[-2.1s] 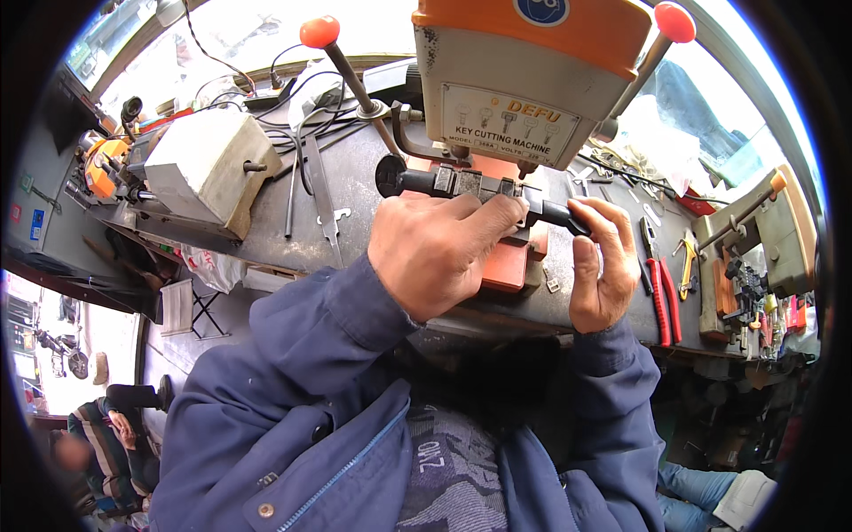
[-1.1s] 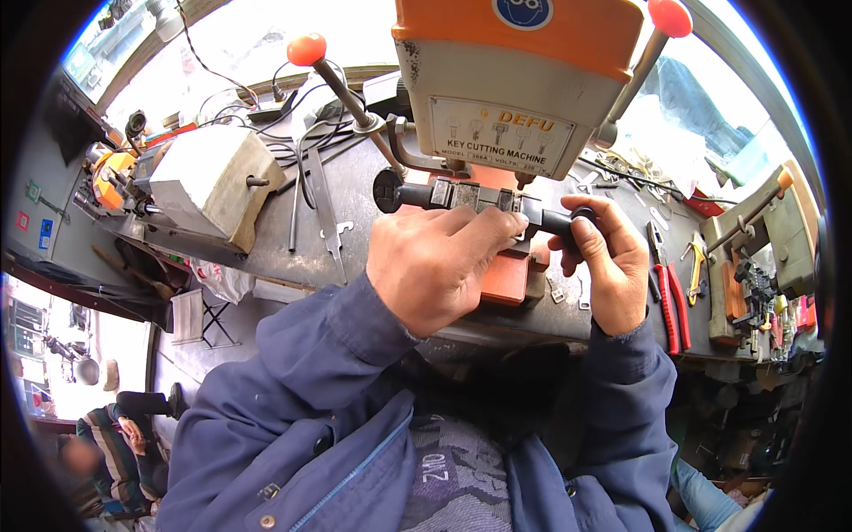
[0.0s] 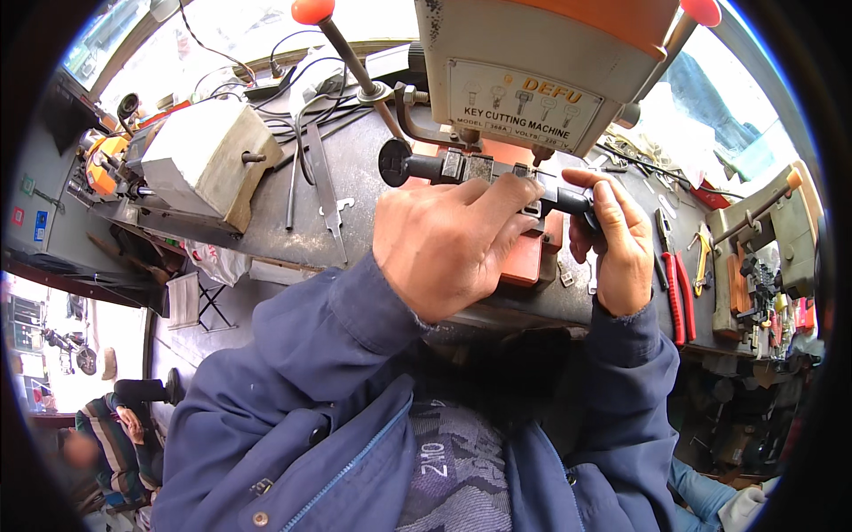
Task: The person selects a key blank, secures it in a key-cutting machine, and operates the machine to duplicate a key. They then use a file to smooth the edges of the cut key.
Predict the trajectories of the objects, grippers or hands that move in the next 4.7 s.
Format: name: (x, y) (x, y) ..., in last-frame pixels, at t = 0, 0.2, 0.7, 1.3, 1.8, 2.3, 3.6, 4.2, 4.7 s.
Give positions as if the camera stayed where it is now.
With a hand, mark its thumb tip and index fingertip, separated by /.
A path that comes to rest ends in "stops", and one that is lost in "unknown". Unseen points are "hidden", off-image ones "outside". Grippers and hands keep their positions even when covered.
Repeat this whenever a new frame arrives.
left hand: (513, 220)/(529, 191) (509, 210)/(529, 190) (490, 202)/(513, 182) (498, 224)/(526, 200) (498, 226)/(530, 208) (504, 226)/(530, 208) (524, 235)/(525, 195) (522, 236)/(525, 198) (517, 228)/(525, 179)
right hand: (603, 182)/(567, 175) (593, 190)/(571, 171) (527, 216)/(552, 183) (563, 224)/(580, 180) (567, 223)/(572, 181) (552, 209)/(538, 178) (603, 179)/(562, 182) (582, 242)/(567, 181) (576, 225)/(563, 193)

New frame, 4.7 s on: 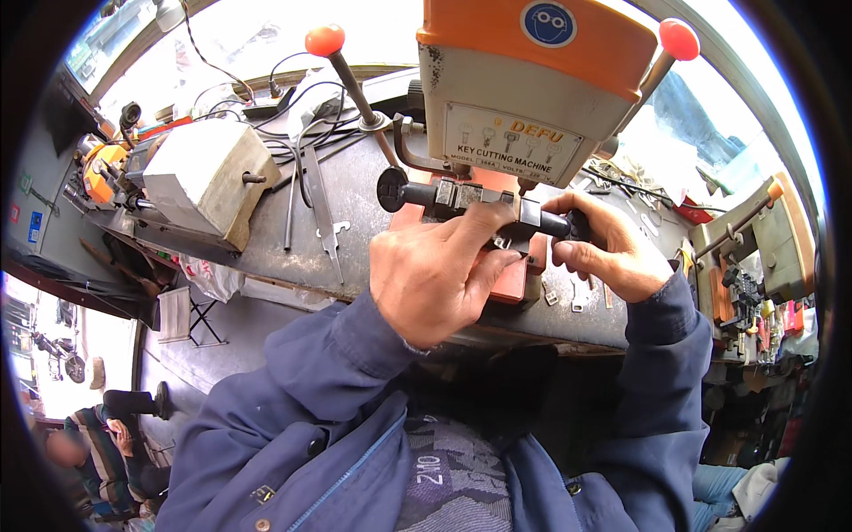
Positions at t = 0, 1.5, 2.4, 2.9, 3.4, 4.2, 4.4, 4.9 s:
silver key blank with squared head: (503, 237) hidden (496, 237) (499, 232) (506, 229) (516, 225) stops
left hand: (503, 251)/(511, 207) (474, 292)/(489, 280) (478, 265)/(490, 257) (485, 262)/(498, 250) (506, 248)/(524, 229) (504, 240)/(517, 214) (508, 245)/(517, 211) (513, 248)/(517, 211)
right hand: (559, 248)/(548, 217) (595, 201)/(561, 221) (533, 256)/(529, 209) (527, 240)/(523, 209) (550, 243)/(559, 193) (574, 223)/(560, 199) (571, 229)/(564, 209) (577, 195)/(543, 210)

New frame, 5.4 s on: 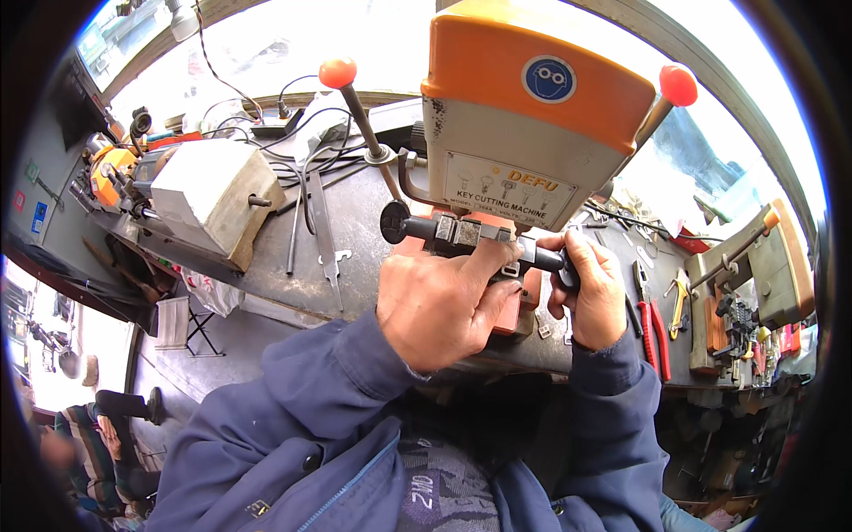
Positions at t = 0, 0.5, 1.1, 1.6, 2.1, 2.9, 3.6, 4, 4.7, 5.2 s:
small silver key: hidden hidden hidden hidden hidden hidden hidden (569, 318) (485, 359) (399, 391)
left hand: (505, 285)/(516, 252) (493, 291)/(503, 245) (503, 291)/(507, 256) (503, 289)/(510, 245) (504, 292)/(507, 256) (450, 323)/(463, 294) (436, 393)/(447, 388) (432, 403)/(442, 396) (455, 365)/(445, 375) (391, 364)/(394, 375)
right hand: (576, 231)/(542, 244) (574, 245)/(543, 241) (551, 272)/(545, 248) (558, 235)/(536, 251) (556, 275)/(548, 259) (593, 318)/(592, 289) (589, 344)/(594, 338) (564, 331)/(578, 332) (449, 390)/(459, 383) (607, 329)/(609, 322)

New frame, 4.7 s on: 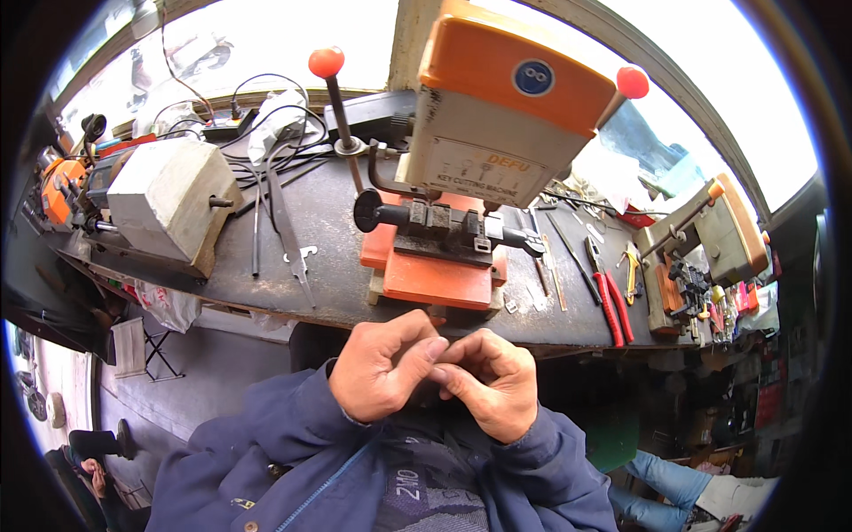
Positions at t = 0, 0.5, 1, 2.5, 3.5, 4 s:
small silver key: (462, 339) (386, 381) (382, 382) (350, 336) (440, 235) (419, 217)
left hand: (438, 344)/(428, 356) (372, 355)/(374, 366) (367, 359)/(370, 372) (354, 324)/(357, 327) (384, 232)/(395, 257) (385, 218)/(382, 202)
right hand: (434, 371)/(441, 363) (567, 302)/(568, 295) (556, 272)/(553, 251) (450, 241)/(448, 233) (466, 256)/(460, 237) (444, 249)/(443, 230)

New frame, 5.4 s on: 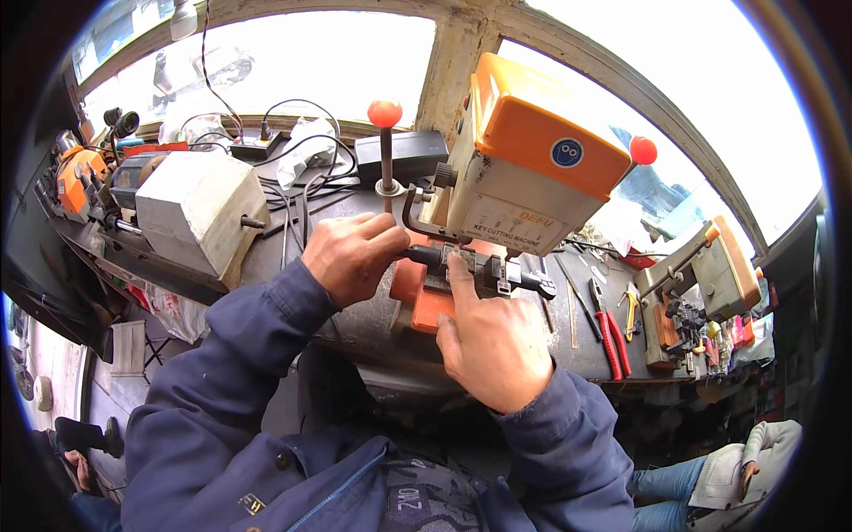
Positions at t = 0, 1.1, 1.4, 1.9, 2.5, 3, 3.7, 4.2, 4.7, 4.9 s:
small silver key: (453, 255) (451, 256) (454, 255) (454, 270) (454, 270) (454, 270) (454, 270) (453, 273) (444, 306) (351, 360)
left hand: (396, 253)/(405, 242) (416, 231)/(409, 254) (417, 213)/(418, 237) (351, 121)/(365, 136) (460, 106)/(482, 120) (456, 113)/(481, 127) (395, 227)/(396, 270) (419, 237)/(408, 230) (417, 311)/(414, 276) (366, 358)/(361, 341)
right hand: (448, 320)/(463, 258) (455, 316)/(463, 257) (454, 315)/(461, 252) (584, 250)/(617, 204) (565, 217)/(603, 163) (566, 219)/(610, 165) (516, 287)/(536, 267) (468, 282)/(469, 277) (459, 310)/(458, 305) (380, 359)/(372, 348)

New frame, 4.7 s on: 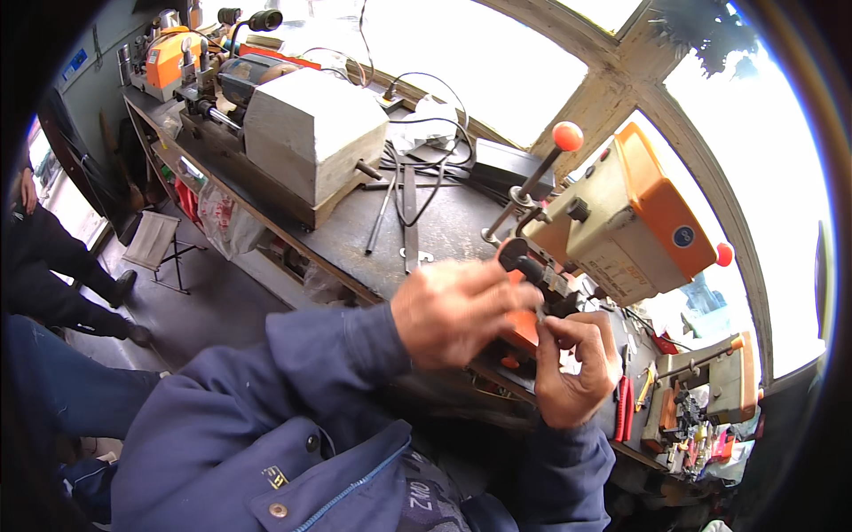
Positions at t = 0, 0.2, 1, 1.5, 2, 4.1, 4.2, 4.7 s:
small silver key: (541, 317) (435, 336) (373, 285) hidden hidden (417, 306) (418, 306) hidden
long flat metal file: (410, 226) (410, 226) (410, 226) (433, 326) (453, 309) (408, 304) (413, 342) (410, 270)
left hand: (504, 313)/(520, 282) (436, 340)/(444, 322) (368, 284)/(388, 279) (382, 292)/(386, 279) (407, 360)/(412, 354) (393, 316)/(392, 314) stops
right hand: (539, 326)/(546, 321) (452, 345)/(452, 331) (423, 345)/(450, 319) (439, 369)/(440, 345) (427, 352)/(428, 358) (411, 360)/(415, 321) (410, 370)/(413, 330) (411, 331)/(416, 293)

